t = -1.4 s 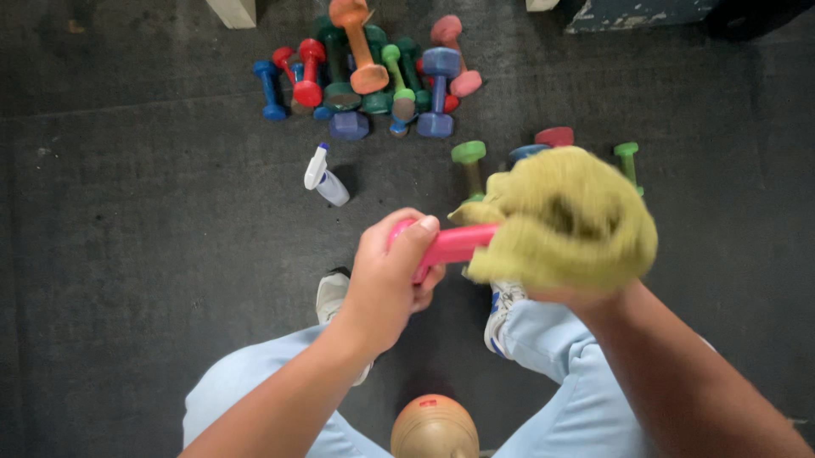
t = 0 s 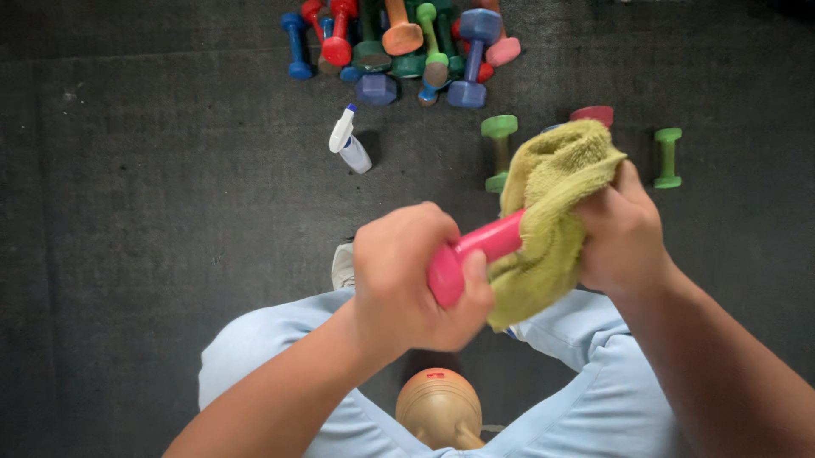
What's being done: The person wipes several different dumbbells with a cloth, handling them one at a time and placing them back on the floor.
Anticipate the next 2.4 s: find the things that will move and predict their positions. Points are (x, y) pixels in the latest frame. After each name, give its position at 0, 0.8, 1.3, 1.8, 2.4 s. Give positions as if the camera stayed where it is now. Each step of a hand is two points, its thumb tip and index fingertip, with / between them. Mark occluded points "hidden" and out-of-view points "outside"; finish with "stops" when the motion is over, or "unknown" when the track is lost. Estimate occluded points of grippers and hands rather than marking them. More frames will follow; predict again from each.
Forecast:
pink dumbbell: (490, 242) (462, 211) (467, 226) (458, 215) (447, 224)
yellow-green cloth: (550, 216) (565, 194) (520, 215) (561, 205) (484, 225)
left hand: (476, 261)/(451, 261) (424, 190)/(415, 217) (458, 232)/(439, 240) (421, 184)/(424, 222) (472, 196)/(452, 213)
right hand: (542, 223)/(546, 192) (528, 220)/(533, 200) (521, 203)/(523, 197) (524, 226)/(513, 204) (454, 269)/(466, 245)

